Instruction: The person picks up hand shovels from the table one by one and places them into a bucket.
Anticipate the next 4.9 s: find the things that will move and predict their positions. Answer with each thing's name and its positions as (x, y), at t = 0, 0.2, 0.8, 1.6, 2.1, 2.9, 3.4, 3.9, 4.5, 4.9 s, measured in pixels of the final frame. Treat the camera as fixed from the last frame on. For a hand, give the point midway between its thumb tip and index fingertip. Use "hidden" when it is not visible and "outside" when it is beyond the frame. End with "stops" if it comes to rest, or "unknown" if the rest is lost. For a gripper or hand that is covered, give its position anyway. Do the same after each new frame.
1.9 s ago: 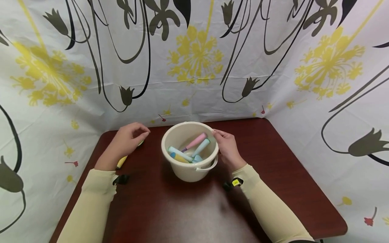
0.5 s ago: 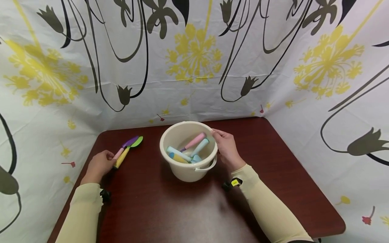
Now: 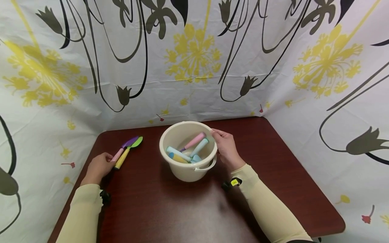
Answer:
purple shovel with pink handle: (123, 148) (123, 149) (122, 147) (120, 144) (118, 143) (116, 140) (121, 137) (128, 132) (134, 127) (141, 126)
left hand: (116, 161) (115, 161) (116, 157) (112, 151) (108, 148) (106, 145) (110, 142) (115, 138) (120, 133) (127, 131)

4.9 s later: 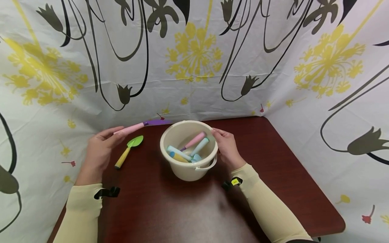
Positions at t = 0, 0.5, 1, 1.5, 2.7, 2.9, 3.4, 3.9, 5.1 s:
purple shovel with pink handle: (142, 125) (153, 127) (167, 136) (179, 142) (192, 148) (192, 148) (193, 149) (193, 149) (189, 149)
left hand: (127, 130) (138, 131) (152, 135) (166, 138) (186, 142) (186, 142) (189, 144) (188, 143) (184, 145)

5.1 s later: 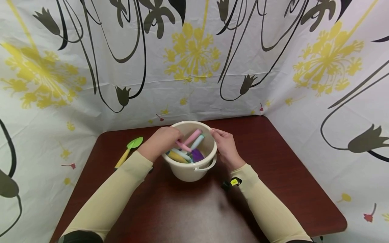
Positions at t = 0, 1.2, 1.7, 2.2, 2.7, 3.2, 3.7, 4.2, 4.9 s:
left hand: (183, 145) (184, 143) (167, 133) (139, 144) (127, 158) (125, 163) (124, 164) (123, 164) (121, 159)

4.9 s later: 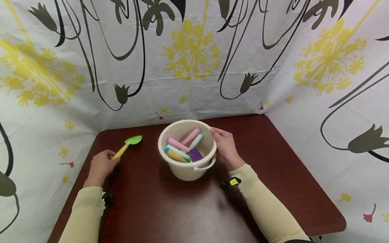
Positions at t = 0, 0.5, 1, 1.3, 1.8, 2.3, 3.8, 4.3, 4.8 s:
green shovel with yellow handle: (126, 146) (124, 142) (124, 139) (125, 139) (127, 141) (127, 141) (129, 143) (131, 140) (133, 134)
left hand: (120, 158) (117, 149) (117, 143) (117, 140) (117, 137) (117, 135) (126, 127) (127, 120) (128, 111)

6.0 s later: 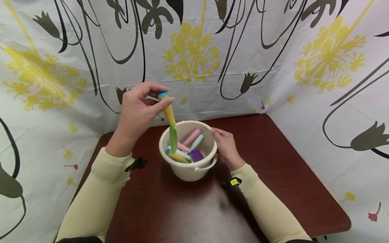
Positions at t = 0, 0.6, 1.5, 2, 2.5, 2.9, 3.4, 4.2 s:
green shovel with yellow handle: (172, 123) (188, 131) (195, 143) (196, 146) (196, 148) (197, 151) (198, 153) (201, 154)
left hand: (173, 97) (193, 109) (202, 128) (204, 131) (206, 133) (209, 137) (209, 139) (214, 144)

